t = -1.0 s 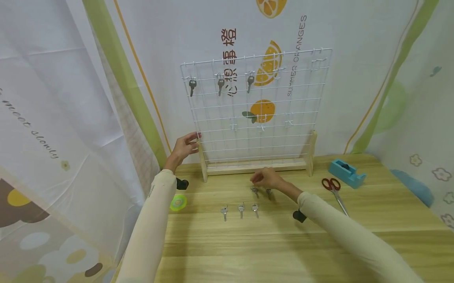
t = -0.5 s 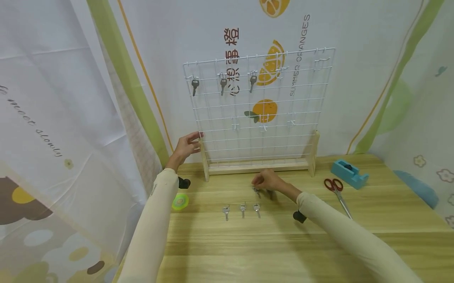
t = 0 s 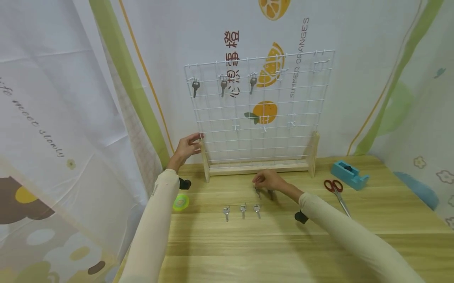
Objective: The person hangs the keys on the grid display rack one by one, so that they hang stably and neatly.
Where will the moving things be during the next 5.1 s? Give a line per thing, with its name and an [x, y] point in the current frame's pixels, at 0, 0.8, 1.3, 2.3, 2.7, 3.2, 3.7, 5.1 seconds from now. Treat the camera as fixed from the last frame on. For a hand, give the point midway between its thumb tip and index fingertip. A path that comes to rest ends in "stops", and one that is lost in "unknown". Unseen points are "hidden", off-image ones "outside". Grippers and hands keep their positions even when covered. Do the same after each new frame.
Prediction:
silver key with ring: [258, 193] [264, 178] [267, 162] [279, 112] [286, 88] [289, 80] [284, 83] [280, 81]
right hand: [255, 185] [263, 171] [268, 155] [281, 101] [289, 78] [293, 66] [287, 71] [291, 107]

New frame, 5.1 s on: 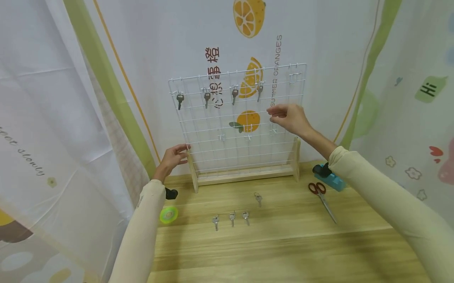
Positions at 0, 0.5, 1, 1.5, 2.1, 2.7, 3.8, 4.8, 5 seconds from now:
silver key with ring: [259, 200] [259, 200] [259, 200] [259, 200] [259, 200] [258, 199] [263, 186] [279, 149] [282, 137]
right hand: [270, 115] [272, 138] [268, 160] [263, 181] [260, 190] [258, 194] [263, 183] [282, 142] [285, 131]

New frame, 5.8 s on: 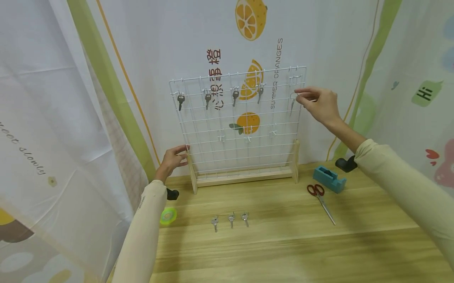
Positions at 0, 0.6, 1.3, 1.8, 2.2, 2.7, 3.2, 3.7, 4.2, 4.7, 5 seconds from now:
silver key with ring: [292, 105] [299, 87] [294, 88] stops
right hand: [297, 93] [305, 74] [298, 79] [298, 86] [292, 101] [278, 124] [258, 147] [242, 167] [229, 186] [221, 204] [219, 209]

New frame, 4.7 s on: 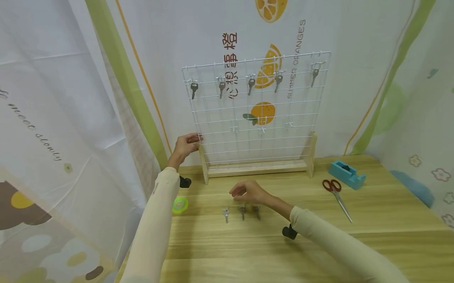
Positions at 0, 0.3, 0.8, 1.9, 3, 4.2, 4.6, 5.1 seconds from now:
silver key with ring: [226, 215] [226, 215] [226, 215] [233, 198] [237, 163] [235, 140] stops
right hand: [233, 197] [231, 202] [227, 208] [231, 192] [236, 156] [234, 132] stops

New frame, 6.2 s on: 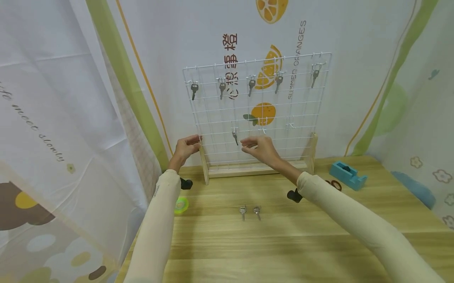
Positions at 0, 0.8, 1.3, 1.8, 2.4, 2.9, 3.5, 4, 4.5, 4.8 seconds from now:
silver key with ring: [243, 212] [243, 212] [243, 212] [243, 212] [243, 212] [245, 206] [253, 192] [257, 180] [263, 163] [266, 151]
right hand: [242, 146] [246, 175] [246, 192] [245, 204] [244, 207] [245, 199] [252, 185] [257, 172] [264, 154] [267, 143]

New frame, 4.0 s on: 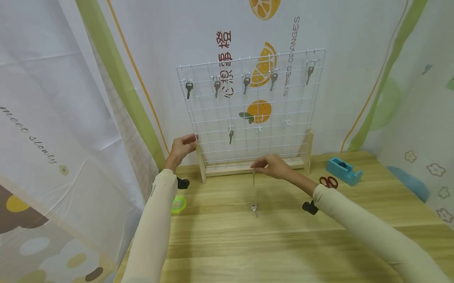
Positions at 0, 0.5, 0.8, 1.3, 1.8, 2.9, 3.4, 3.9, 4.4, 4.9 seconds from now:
silver key with ring: [254, 178] [259, 160] [262, 149] [262, 139] [261, 139] [259, 135] stops
right hand: [254, 170] [260, 152] [263, 141] [263, 130] [262, 130] [263, 134] [264, 146] [265, 162] [265, 181] [262, 197]

